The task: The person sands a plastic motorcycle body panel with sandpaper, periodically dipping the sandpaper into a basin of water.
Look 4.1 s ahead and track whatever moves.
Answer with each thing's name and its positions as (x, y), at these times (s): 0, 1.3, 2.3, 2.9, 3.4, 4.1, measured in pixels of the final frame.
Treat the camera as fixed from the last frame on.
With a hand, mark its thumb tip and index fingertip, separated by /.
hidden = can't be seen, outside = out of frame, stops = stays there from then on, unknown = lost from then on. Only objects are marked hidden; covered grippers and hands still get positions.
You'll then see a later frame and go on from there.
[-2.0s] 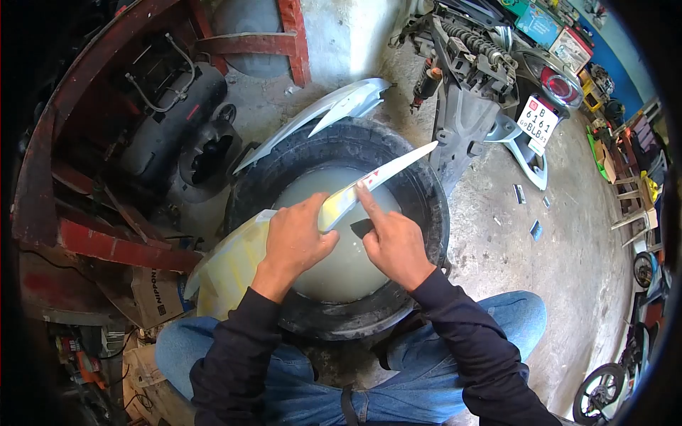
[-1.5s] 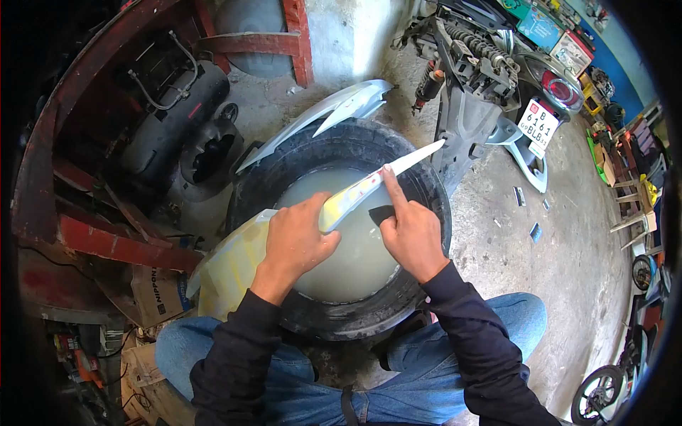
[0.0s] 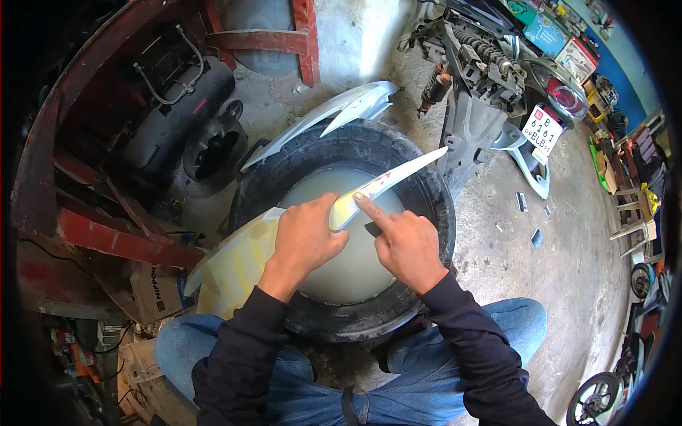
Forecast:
yellow and white motorcycle body panel: (266, 235) (281, 235) stops
dark gray sandpaper piece: (374, 228) (380, 212) (380, 214) (379, 214) (377, 216) (380, 212)
left hand: (338, 228)/(334, 199) (350, 230)/(347, 206) (352, 230)/(347, 213) stops
right hand: (383, 235)/(359, 192) (383, 224)/(380, 196) (387, 221)/(381, 201) (387, 225)/(379, 204) (390, 228)/(377, 207) (386, 221)/(380, 202)

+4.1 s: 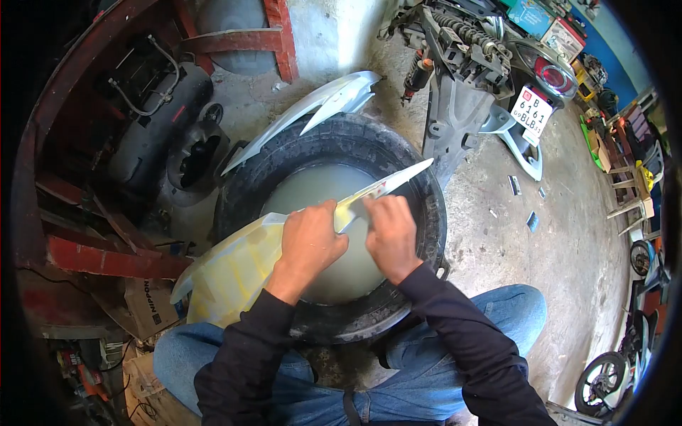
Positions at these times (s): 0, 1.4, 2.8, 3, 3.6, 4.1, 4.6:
right hand: (371, 218)/(362, 199) (376, 219)/(364, 198) (383, 212)/(375, 190) (374, 215)/(366, 193) (371, 222)/(361, 203) stops

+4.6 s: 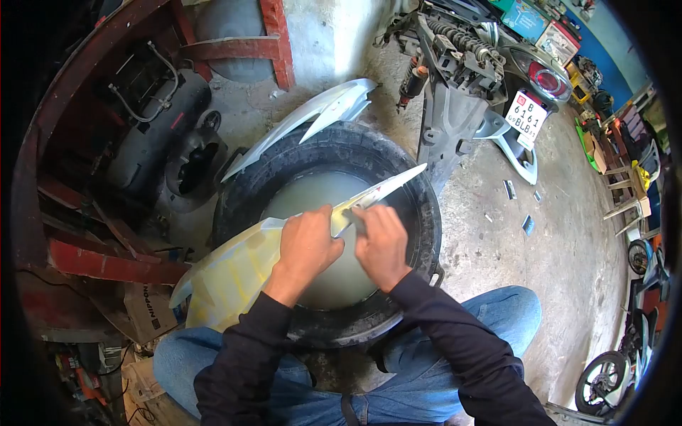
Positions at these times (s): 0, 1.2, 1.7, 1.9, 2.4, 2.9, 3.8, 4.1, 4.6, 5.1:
dark gray sandpaper piece: (355, 220) (360, 219) (363, 217) (353, 223) (354, 221) (351, 223) (369, 207) (367, 210) (371, 205) (371, 204)
right hand: (365, 225)/(356, 209) (375, 215)/(374, 198) (366, 217)/(362, 207) (359, 228)/(355, 214) (364, 224)/(357, 211) (357, 228)/(352, 215) (371, 211)/(367, 197) (372, 213)/(368, 199) (372, 207)/(370, 197) (370, 206)/(368, 197)

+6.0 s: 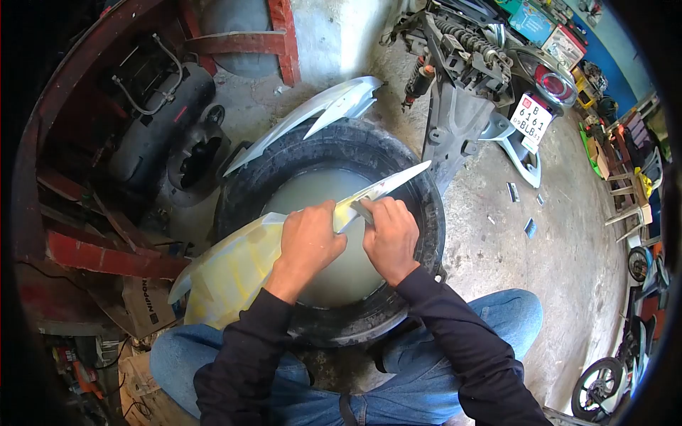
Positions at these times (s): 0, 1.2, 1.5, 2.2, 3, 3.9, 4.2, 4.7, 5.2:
yellow and white motorcycle body panel: (266, 239) (267, 238) (268, 238) (268, 236) (267, 237) (249, 237) (246, 241) (249, 241) (239, 244)
dark gray sandpaper piece: (362, 211) (369, 211) (374, 208) (373, 210) (367, 211) (356, 229) (368, 232) (311, 170) (338, 163)
left hand: (334, 232)/(329, 216) (334, 233)/(332, 206) (335, 236)/(332, 207) (334, 229)/(332, 209) (335, 229)/(332, 213) (313, 227)/(303, 187) (320, 214)/(304, 187) (337, 192)/(307, 182) (328, 202)/(325, 182)
right hand: (373, 220)/(364, 199) (378, 215)/(373, 197) (379, 213)/(375, 195) (376, 217)/(373, 197) (371, 220)/(367, 202) (355, 217)/(353, 213) (363, 220)/(362, 218) (316, 169)/(298, 163) (342, 163)/(321, 153)

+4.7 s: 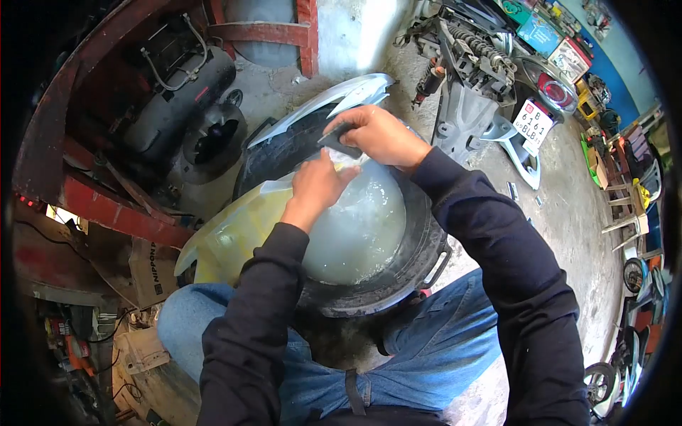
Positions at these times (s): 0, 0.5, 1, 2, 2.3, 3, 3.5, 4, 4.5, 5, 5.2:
yellow and white motorcycle body panel: (272, 206) (263, 207) (277, 206) (267, 219) (268, 216) (279, 213) (295, 208) (291, 214) stops
dark gray sandpaper piece: (340, 141) (363, 137) (355, 138) (370, 191) (373, 196) (378, 181) (389, 176) (384, 177) (384, 166) stops
left hand: (356, 167)/(327, 158) (348, 175)/(345, 159) (365, 166)/(344, 162) (336, 223)/(345, 198) (342, 197)/(342, 166) (347, 191)/(349, 157) (362, 181)/(362, 149) (358, 186)/(355, 153) (353, 185)/(348, 152) (351, 186)/(347, 156) (352, 188)/(349, 158)
right hand: (344, 139)/(328, 133) (366, 138)/(348, 128) (361, 138)/(341, 129) (363, 179)/(365, 178) (366, 182)/(365, 179) (366, 166)/(370, 176) (377, 161)/(380, 172) (372, 162)/(379, 176) stops

